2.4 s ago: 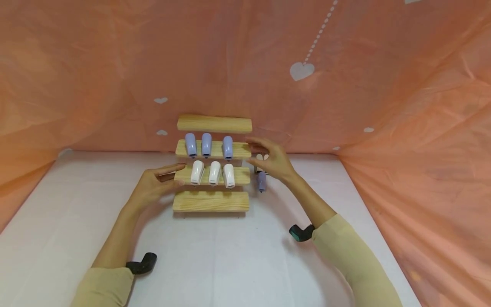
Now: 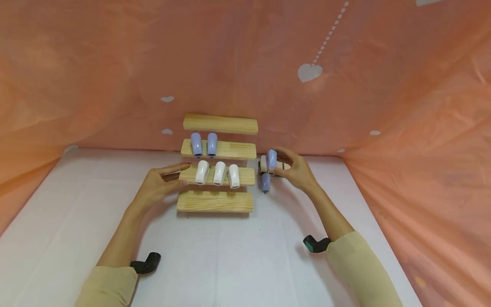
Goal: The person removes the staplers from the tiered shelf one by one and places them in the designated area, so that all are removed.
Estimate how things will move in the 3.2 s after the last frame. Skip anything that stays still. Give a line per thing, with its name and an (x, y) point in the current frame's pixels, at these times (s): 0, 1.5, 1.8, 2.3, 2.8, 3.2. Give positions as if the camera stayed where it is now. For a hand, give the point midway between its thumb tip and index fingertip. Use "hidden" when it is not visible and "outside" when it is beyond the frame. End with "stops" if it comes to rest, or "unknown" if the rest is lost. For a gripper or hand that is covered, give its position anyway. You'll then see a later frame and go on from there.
lavender stapler: (272, 160) (275, 184) stops
right hand: (268, 160) (270, 183) (273, 177) (267, 159) (241, 147) (223, 145)

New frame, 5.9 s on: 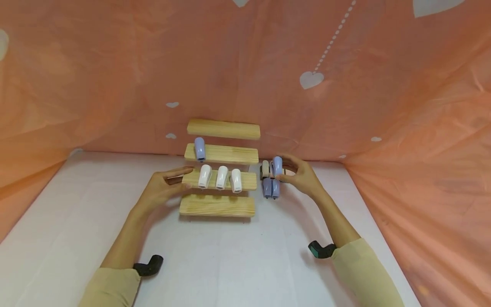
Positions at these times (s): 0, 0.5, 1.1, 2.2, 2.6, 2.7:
lavender stapler: (277, 167) (284, 177) (285, 187) stops
right hand: (274, 166) (281, 178) (281, 186) (280, 169) (269, 156) (265, 154)

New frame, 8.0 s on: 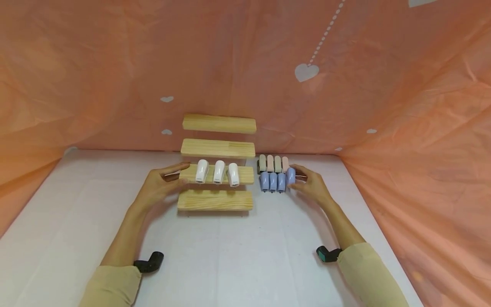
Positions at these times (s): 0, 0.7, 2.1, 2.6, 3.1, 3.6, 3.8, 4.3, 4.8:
white stapler: (233, 175) (233, 175) (233, 175) (233, 175) (233, 174) (247, 175) (255, 176) (269, 187) (271, 197)
right hand: (287, 176) (285, 180) (256, 173) (238, 174) (227, 175) (242, 175) (251, 175) (265, 186) (267, 195)

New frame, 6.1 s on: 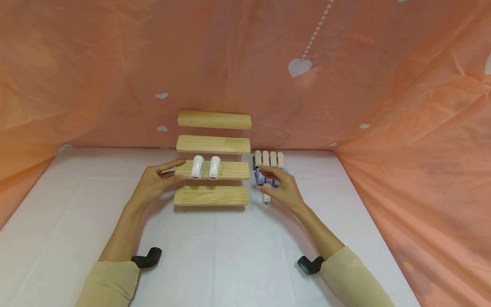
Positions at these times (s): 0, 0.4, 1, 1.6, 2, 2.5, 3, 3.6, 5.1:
white stapler: (215, 168) (215, 168) (215, 168) (214, 167) (214, 167) (228, 167) (244, 169) (265, 174) (275, 193)
right hand: (256, 179) (241, 170) (220, 168) (209, 168) (208, 167) (222, 166) (239, 168) (260, 173) (271, 193)

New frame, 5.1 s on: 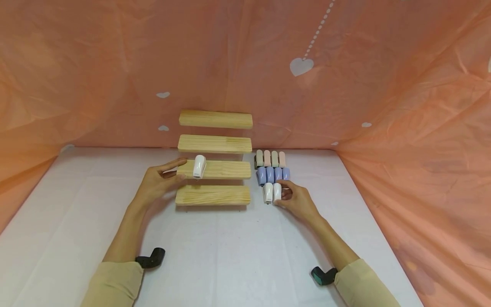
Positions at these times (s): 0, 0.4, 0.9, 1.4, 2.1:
right hand: (272, 192) (274, 191) (269, 182) (243, 173) (217, 167)

